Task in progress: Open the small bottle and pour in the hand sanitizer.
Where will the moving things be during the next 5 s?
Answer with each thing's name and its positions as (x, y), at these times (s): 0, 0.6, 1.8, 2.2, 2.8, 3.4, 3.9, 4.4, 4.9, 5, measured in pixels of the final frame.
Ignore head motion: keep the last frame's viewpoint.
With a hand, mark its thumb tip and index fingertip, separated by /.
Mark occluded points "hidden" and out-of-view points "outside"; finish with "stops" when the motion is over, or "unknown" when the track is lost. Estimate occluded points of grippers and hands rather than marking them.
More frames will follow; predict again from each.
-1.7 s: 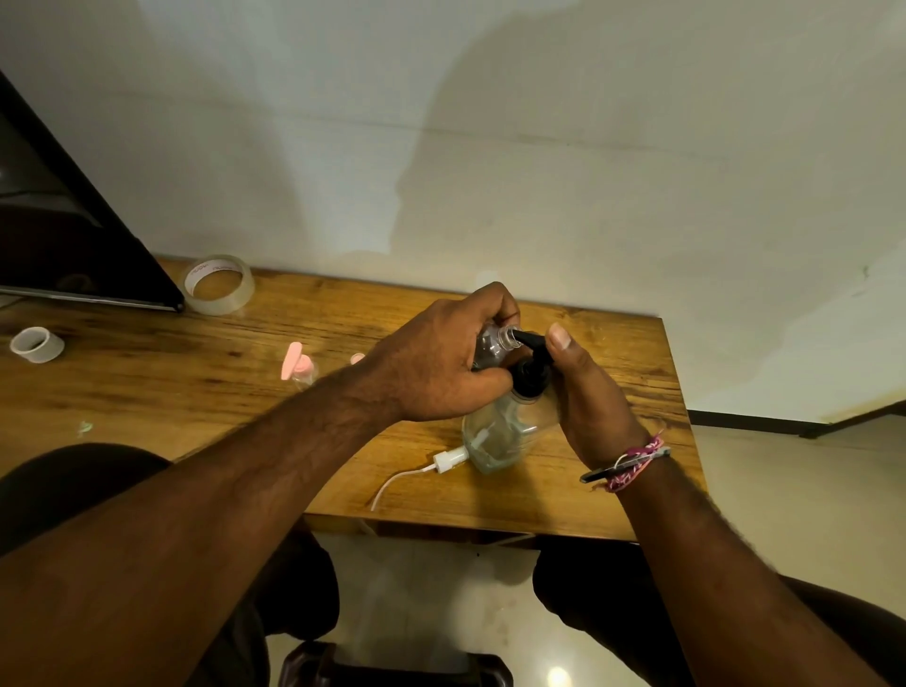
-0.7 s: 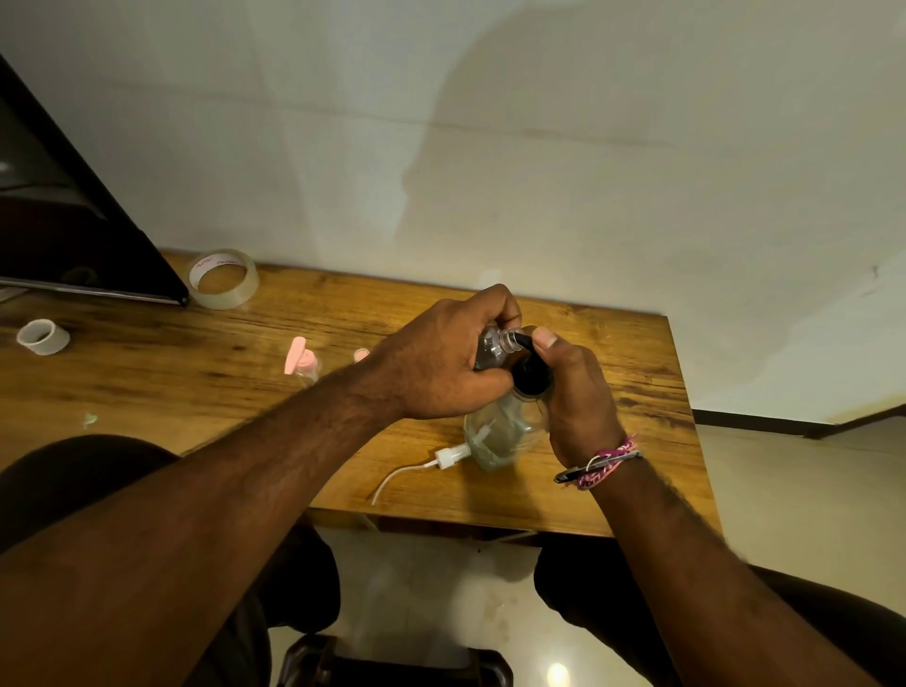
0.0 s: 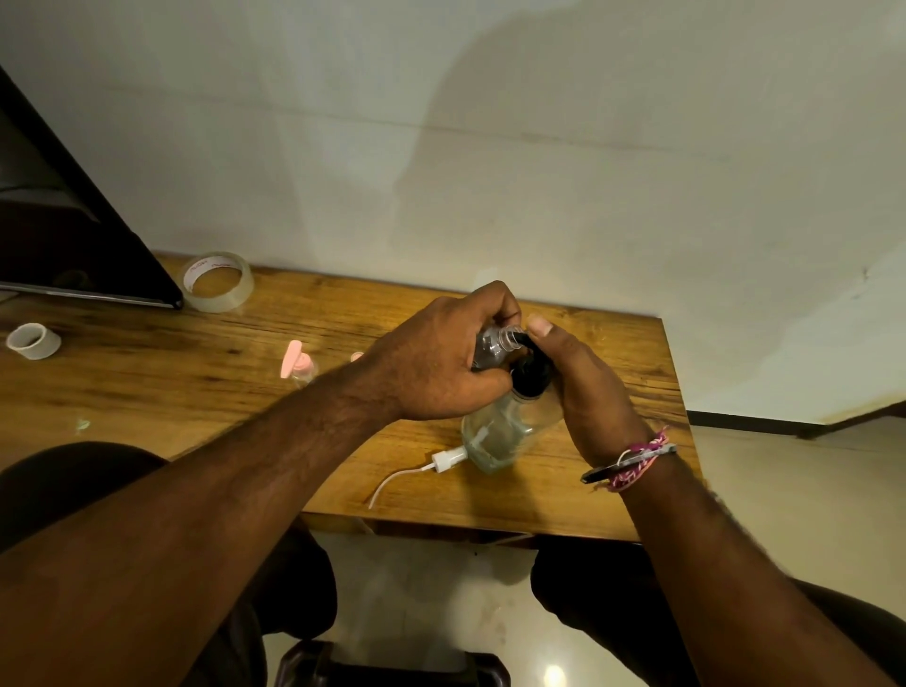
right hand: (528, 315)/(487, 337) (538, 331)/(490, 345) (529, 326)/(489, 345) (534, 332)/(489, 349) (530, 337)/(501, 365) (531, 325)/(490, 355) (529, 325)/(480, 342) (528, 329)/(495, 361) (538, 325)/(482, 337) (540, 324)/(484, 335)

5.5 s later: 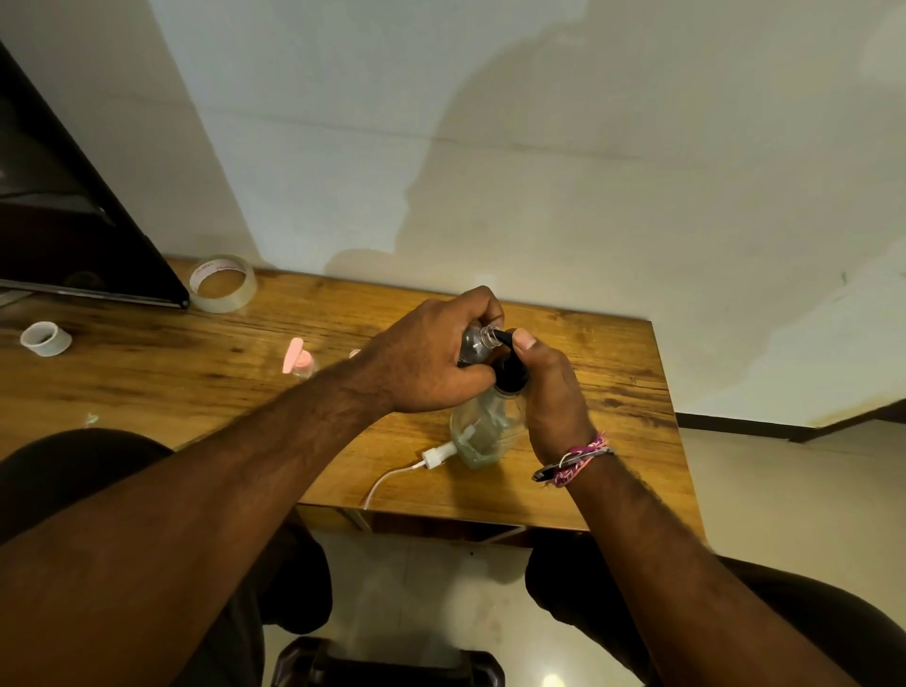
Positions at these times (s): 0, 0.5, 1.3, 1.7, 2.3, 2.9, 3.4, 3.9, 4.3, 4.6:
right hand: (517, 328)/(485, 354) (521, 326)/(481, 348) (522, 317)/(474, 335) (520, 327)/(480, 345) (524, 325)/(485, 349) (530, 327)/(499, 355) (532, 321)/(488, 342) (538, 315)/(480, 336) (532, 329)/(489, 349) (530, 329)/(490, 352)

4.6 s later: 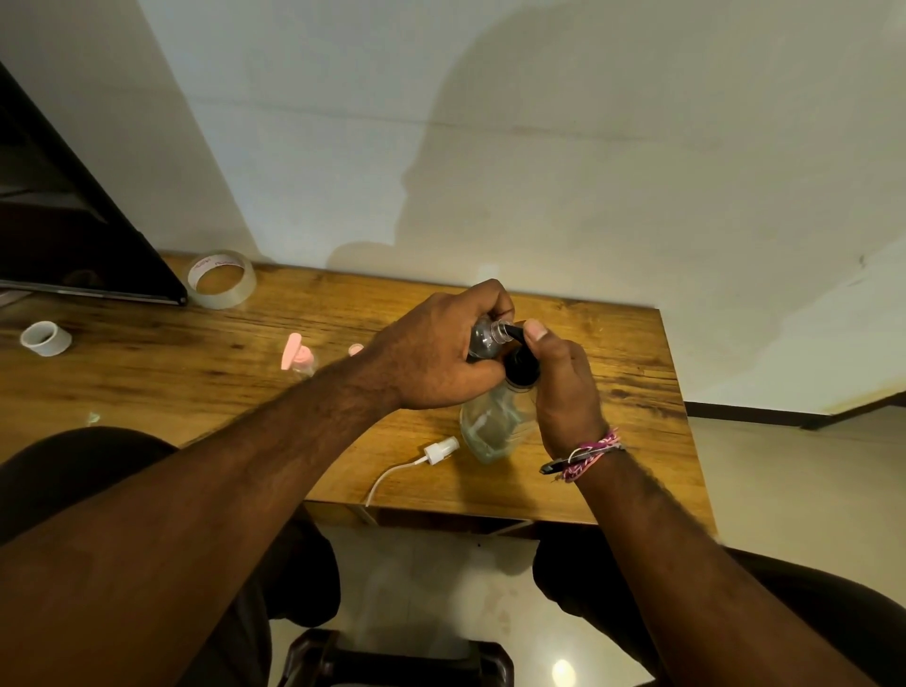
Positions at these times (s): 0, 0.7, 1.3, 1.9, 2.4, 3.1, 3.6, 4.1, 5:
right hand: (533, 319)/(493, 344) (528, 312)/(492, 342) (534, 316)/(488, 336) (530, 313)/(486, 342) (534, 317)/(495, 348) (534, 314)/(490, 343) (530, 321)/(496, 351) (538, 302)/(493, 325) (529, 319)/(496, 347)

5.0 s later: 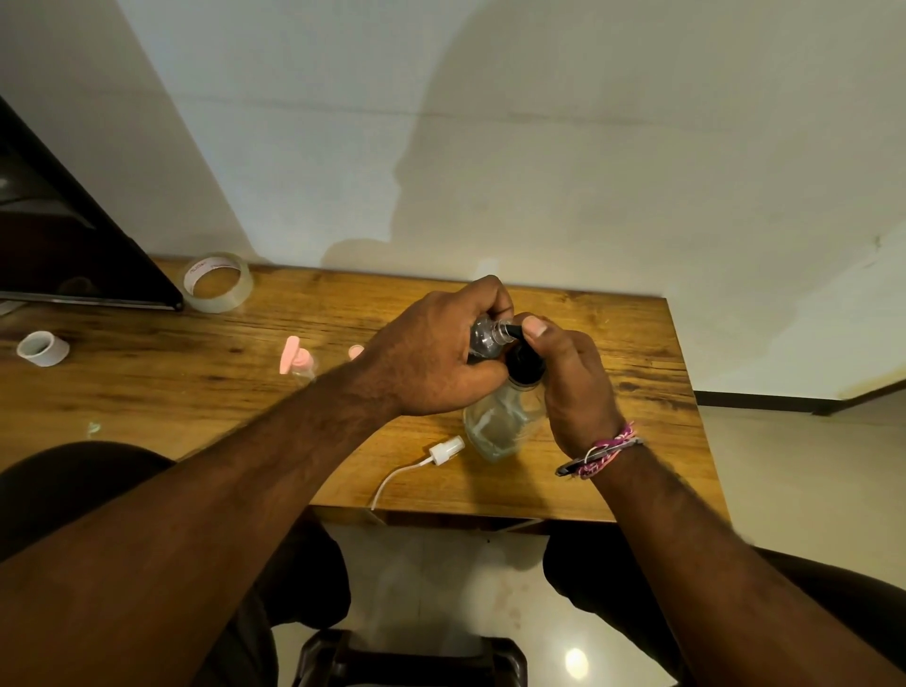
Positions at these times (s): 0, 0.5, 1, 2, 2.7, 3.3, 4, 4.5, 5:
right hand: (533, 315)/(499, 344) (531, 306)/(491, 339) (530, 316)/(491, 339) (542, 295)/(484, 328) (533, 312)/(490, 334) (536, 295)/(487, 333) (535, 310)/(498, 340) stops

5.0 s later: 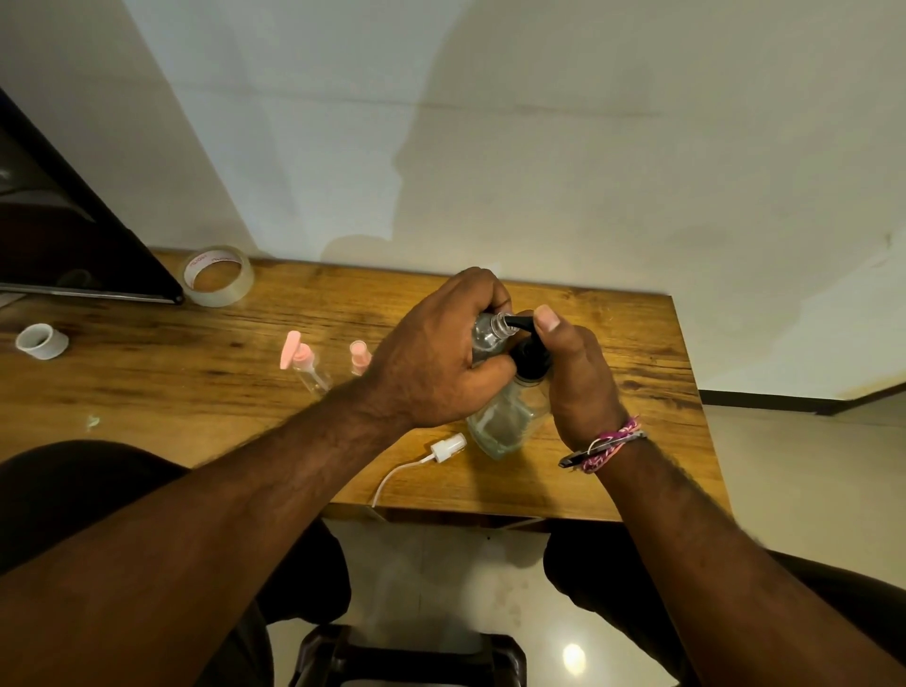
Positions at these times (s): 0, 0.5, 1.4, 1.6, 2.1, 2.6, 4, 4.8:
right hand: (545, 306)/(496, 334) (538, 309)/(511, 346) (530, 306)/(500, 344) (536, 312)/(500, 348) (545, 306)/(500, 340) (542, 298)/(488, 328) (539, 301)/(485, 327) (529, 308)/(503, 346)

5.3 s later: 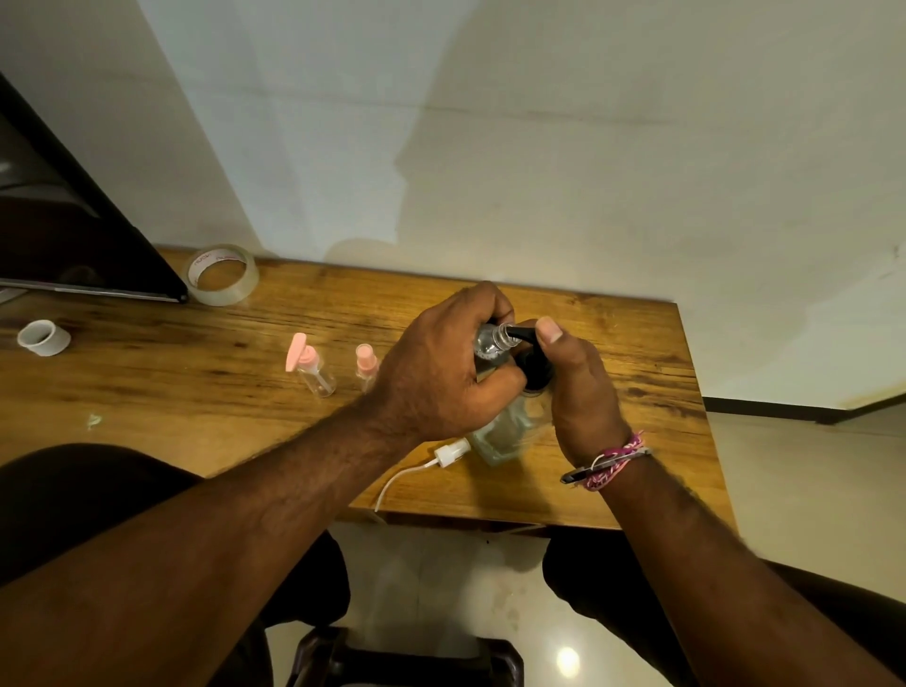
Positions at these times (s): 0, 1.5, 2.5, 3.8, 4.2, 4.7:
small clear plastic bottle: (488, 346) (488, 348) (487, 347) (487, 347) (485, 346) (469, 366)
left hand: (512, 359)/(503, 332) (513, 361)/(506, 335) (511, 359)/(503, 333) (510, 359)/(503, 332) (505, 359)/(502, 331) (489, 379)/(483, 354)
right hand: (546, 316)/(504, 350) (547, 318)/(515, 357) (540, 318)/(516, 356) (540, 311)/(515, 355) (544, 311)/(507, 351) (556, 327)/(518, 318)

